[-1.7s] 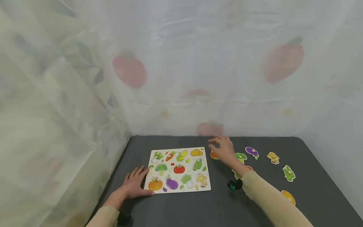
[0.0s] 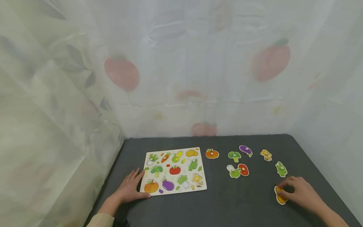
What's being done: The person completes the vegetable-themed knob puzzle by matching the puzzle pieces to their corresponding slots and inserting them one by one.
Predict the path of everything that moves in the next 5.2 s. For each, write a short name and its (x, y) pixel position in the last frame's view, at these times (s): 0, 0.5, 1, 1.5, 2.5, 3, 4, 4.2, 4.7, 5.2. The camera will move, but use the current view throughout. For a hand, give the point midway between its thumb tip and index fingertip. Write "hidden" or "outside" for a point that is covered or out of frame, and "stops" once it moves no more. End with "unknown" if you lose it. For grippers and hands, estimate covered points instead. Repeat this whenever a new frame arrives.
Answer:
yellow potato puzzle piece: (281, 195) (280, 195) (277, 190) (267, 183) (266, 183) (267, 183) (255, 166) (242, 158) (217, 152) (204, 149)
right hand: (275, 192) (279, 198) (275, 193) (265, 186) (265, 187) (265, 185) (255, 169) (241, 161) (216, 154) (201, 150)

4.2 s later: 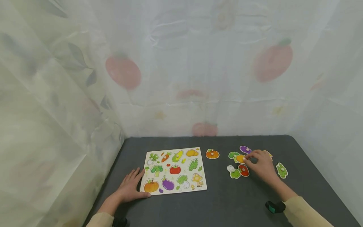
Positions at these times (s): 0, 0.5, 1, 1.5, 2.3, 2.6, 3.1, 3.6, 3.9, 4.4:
yellow potato puzzle piece: (242, 159) (218, 153) (204, 149) (196, 152) (192, 152) stops
right hand: (242, 161) (216, 154) (202, 150) (194, 152) (190, 153) stops

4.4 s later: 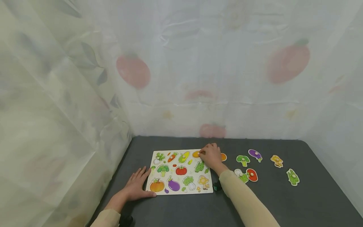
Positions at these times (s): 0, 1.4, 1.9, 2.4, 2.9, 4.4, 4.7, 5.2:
right hand: (195, 154) (227, 153) (238, 158) (241, 161) stops

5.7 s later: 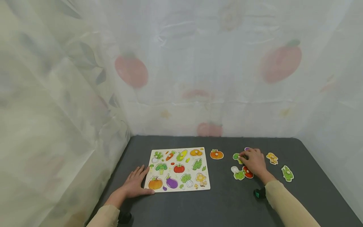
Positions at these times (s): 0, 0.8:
green broccoli puzzle piece: (239, 158) (218, 154)
right hand: (236, 158) (215, 155)

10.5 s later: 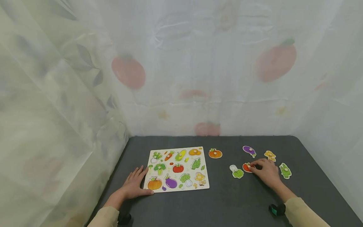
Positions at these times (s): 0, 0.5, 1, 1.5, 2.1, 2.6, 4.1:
red tomato puzzle piece: (248, 168) (248, 168) (232, 161) (199, 163) (182, 167) (178, 168) (178, 168)
right hand: (247, 168) (246, 168) (230, 162) (195, 163) (178, 168) (175, 169) (173, 169)

